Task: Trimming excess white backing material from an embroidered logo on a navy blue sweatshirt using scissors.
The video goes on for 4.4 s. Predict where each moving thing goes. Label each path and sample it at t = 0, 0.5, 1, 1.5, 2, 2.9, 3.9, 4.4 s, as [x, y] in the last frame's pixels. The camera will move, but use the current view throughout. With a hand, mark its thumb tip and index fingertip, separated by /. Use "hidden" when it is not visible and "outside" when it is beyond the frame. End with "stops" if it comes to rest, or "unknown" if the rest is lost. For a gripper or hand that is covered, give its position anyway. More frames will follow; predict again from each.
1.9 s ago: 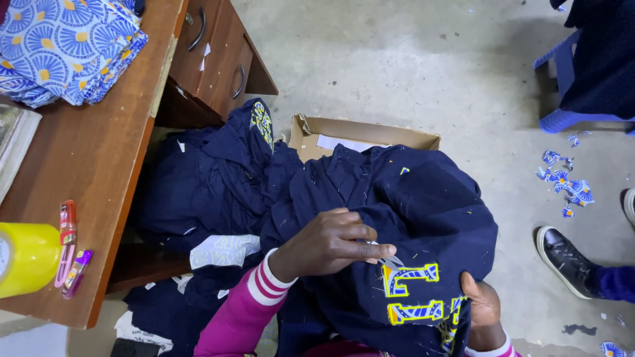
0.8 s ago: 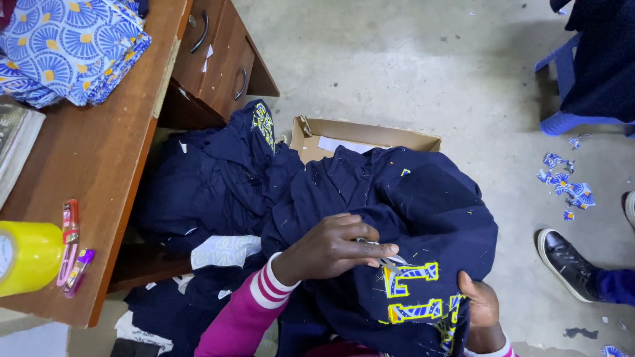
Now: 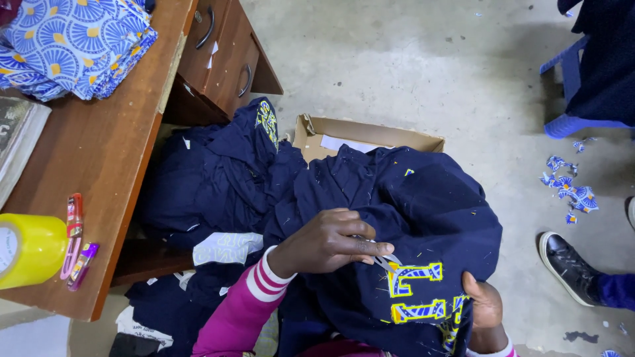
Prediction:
small metal thread scissors: [384, 259] [385, 261] [384, 258] [389, 260] [386, 267] [406, 271] [413, 277] [409, 277]
left hand: [375, 260]/[392, 250] [375, 261]/[392, 253] [375, 260]/[392, 251] [380, 253]/[399, 256] [382, 283]/[389, 258] [402, 287]/[397, 262] [407, 292]/[406, 267] [406, 291]/[401, 266]
right hand: [468, 272]/[435, 266] [468, 272]/[433, 264] [468, 272]/[433, 265] [468, 272]/[434, 265] [454, 273]/[440, 261] [443, 284]/[423, 278] [440, 290]/[410, 265] [442, 293]/[413, 265]

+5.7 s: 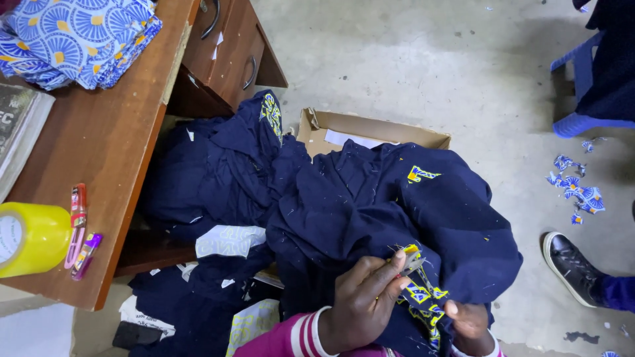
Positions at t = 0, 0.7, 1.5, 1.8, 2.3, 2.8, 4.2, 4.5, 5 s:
small metal thread scissors: [410, 264] [406, 263] [418, 263] [419, 264] [413, 268] [393, 248] [391, 265] stops
left hand: [406, 278]/[399, 253] [402, 276]/[397, 253] [414, 277]/[409, 252] [410, 275]/[413, 255] [405, 277]/[405, 253] [389, 259]/[385, 234] [388, 277]/[385, 253] [389, 277]/[387, 254] [386, 273]/[388, 256]
right hand: [445, 303]/[424, 273] [445, 302]/[412, 280] [430, 278]/[436, 254] [432, 282]/[436, 255] [441, 281]/[437, 263] [412, 301]/[403, 264] [416, 288]/[402, 271] stops

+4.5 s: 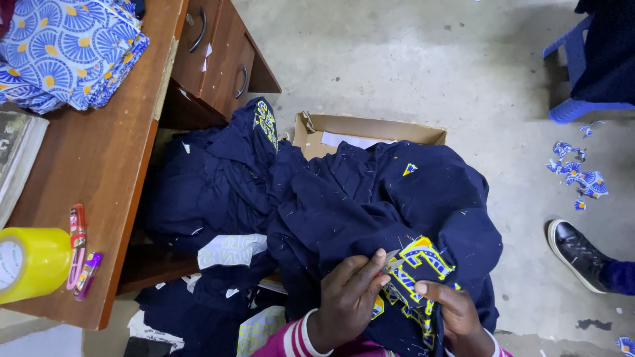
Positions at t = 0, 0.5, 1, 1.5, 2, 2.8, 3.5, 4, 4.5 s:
right hand: [415, 284]/[405, 265] [414, 282]/[406, 267] [412, 284]/[410, 263] [414, 283]/[420, 259] [415, 290]/[417, 273] [415, 287]/[416, 277] [415, 290]/[420, 278] [416, 291]/[411, 281] [424, 308]/[410, 293]

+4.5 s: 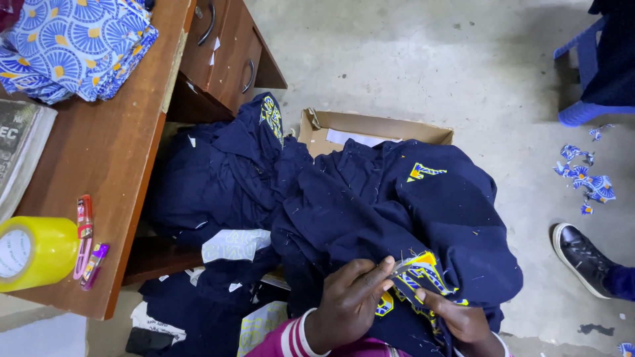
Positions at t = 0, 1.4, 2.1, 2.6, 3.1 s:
right hand: [427, 308]/[414, 293] [415, 291]/[425, 259] [416, 293]/[429, 268] [415, 295]/[426, 266] [417, 295]/[426, 272]

